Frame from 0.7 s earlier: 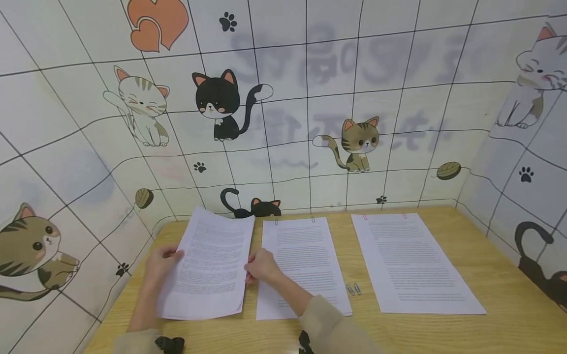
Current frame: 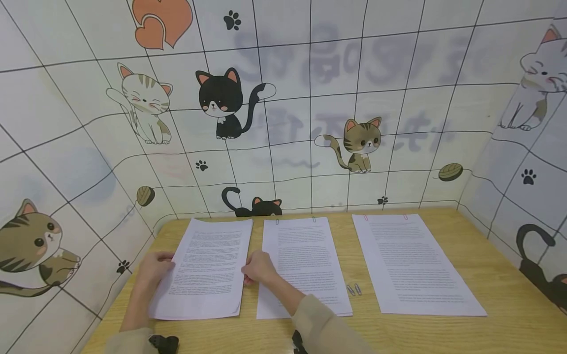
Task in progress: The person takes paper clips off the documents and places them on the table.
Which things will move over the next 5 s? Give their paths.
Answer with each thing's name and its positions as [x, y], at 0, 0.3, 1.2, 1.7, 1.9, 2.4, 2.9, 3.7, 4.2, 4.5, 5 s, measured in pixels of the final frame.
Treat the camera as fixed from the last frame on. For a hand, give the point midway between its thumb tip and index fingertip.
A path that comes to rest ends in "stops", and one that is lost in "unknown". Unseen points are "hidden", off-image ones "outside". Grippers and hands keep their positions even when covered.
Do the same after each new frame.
left hand: [175, 261] [173, 261] [189, 252] [212, 248] [220, 248] [239, 251] [254, 253] [264, 258] [267, 261] stops
right hand: [247, 272] [250, 273] [261, 253] [275, 253] [283, 251] [315, 246] [338, 246] [341, 252] [339, 253] [338, 252] [335, 250]

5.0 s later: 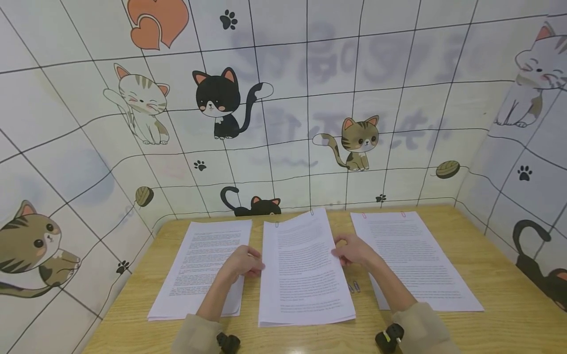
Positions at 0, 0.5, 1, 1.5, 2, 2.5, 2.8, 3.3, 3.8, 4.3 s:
white printed document: [301, 265] [303, 257] [302, 252] [300, 251] [296, 249] [293, 247] [292, 250] [296, 262] [296, 268] [296, 269]
green paper clip: [312, 212] [309, 195] [313, 188] [314, 188] [317, 185] [321, 184] [326, 188] [342, 205] [347, 216] [350, 218]
green paper clip: [276, 224] [270, 207] [269, 197] [268, 191] [266, 187] [264, 186] [267, 187] [278, 195] [285, 201] [287, 204]
left hand: [266, 263] [266, 259] [269, 250] [267, 248] [262, 249] [258, 249] [259, 249] [260, 254] stops
right hand: [334, 248] [335, 242] [337, 239] [339, 241] [339, 242] [337, 243] [335, 236] [350, 216] [355, 215] [355, 216]

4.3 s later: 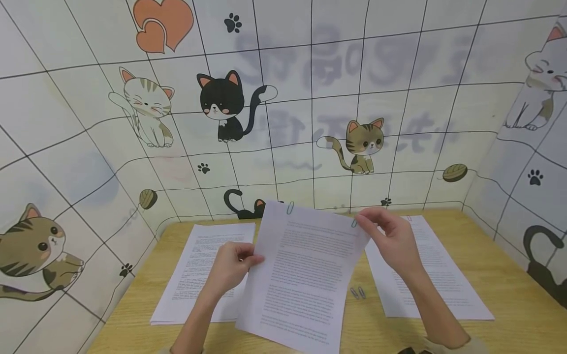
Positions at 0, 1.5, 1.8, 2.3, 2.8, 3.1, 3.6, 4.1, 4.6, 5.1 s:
white printed document: [300, 274] [291, 261] [291, 261] [291, 261] [292, 261] [293, 260] [293, 261] [294, 261] [294, 262] [295, 266]
green paper clip: [355, 222] [356, 233] [357, 243] [358, 265] [357, 278] stops
green paper clip: [291, 207] [268, 193] [267, 193] [266, 191] [266, 190] [267, 191] [267, 192] [269, 192] [271, 194] [275, 198]
left hand: [266, 261] [254, 254] [254, 254] [255, 252] [256, 253] [257, 253] stops
right hand: [361, 220] [367, 228] [364, 241] [362, 258] [361, 273] [363, 277] [365, 271] [364, 245] [365, 223] [348, 210]

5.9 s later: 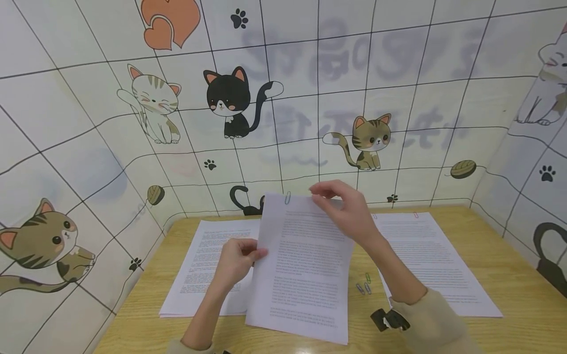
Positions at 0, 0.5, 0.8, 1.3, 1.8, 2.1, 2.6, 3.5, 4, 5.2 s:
green paper clip: [288, 198] [289, 200] [289, 201] [293, 193] [308, 192] [317, 197] [341, 207] [357, 229] [359, 251] [361, 274]
right hand: [316, 195] [296, 196] [294, 196] [299, 190] [313, 188] [324, 196] [347, 205] [363, 225] [362, 249] [365, 270]

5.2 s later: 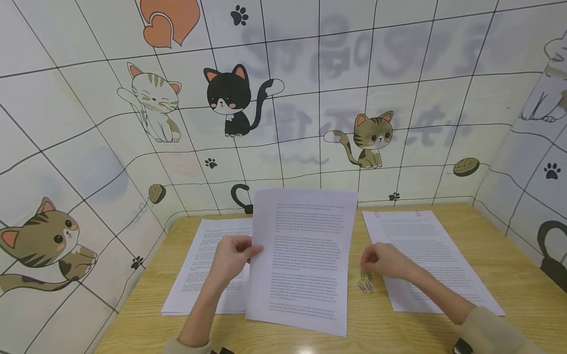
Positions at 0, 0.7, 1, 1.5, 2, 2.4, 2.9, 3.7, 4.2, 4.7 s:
white printed document: [300, 260] [300, 259] [301, 259] [302, 259] [302, 253] [303, 249] [306, 245] [303, 256] stops
right hand: [366, 269] [371, 241] [372, 228] [354, 230] [349, 252] [351, 249] [349, 245] [341, 248] stops

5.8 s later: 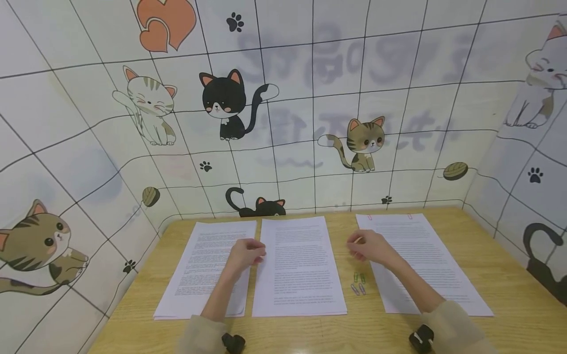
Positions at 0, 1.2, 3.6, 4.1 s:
left hand: [268, 250] [311, 255] [379, 262] [381, 262]
right hand: [351, 247] [405, 239] unknown

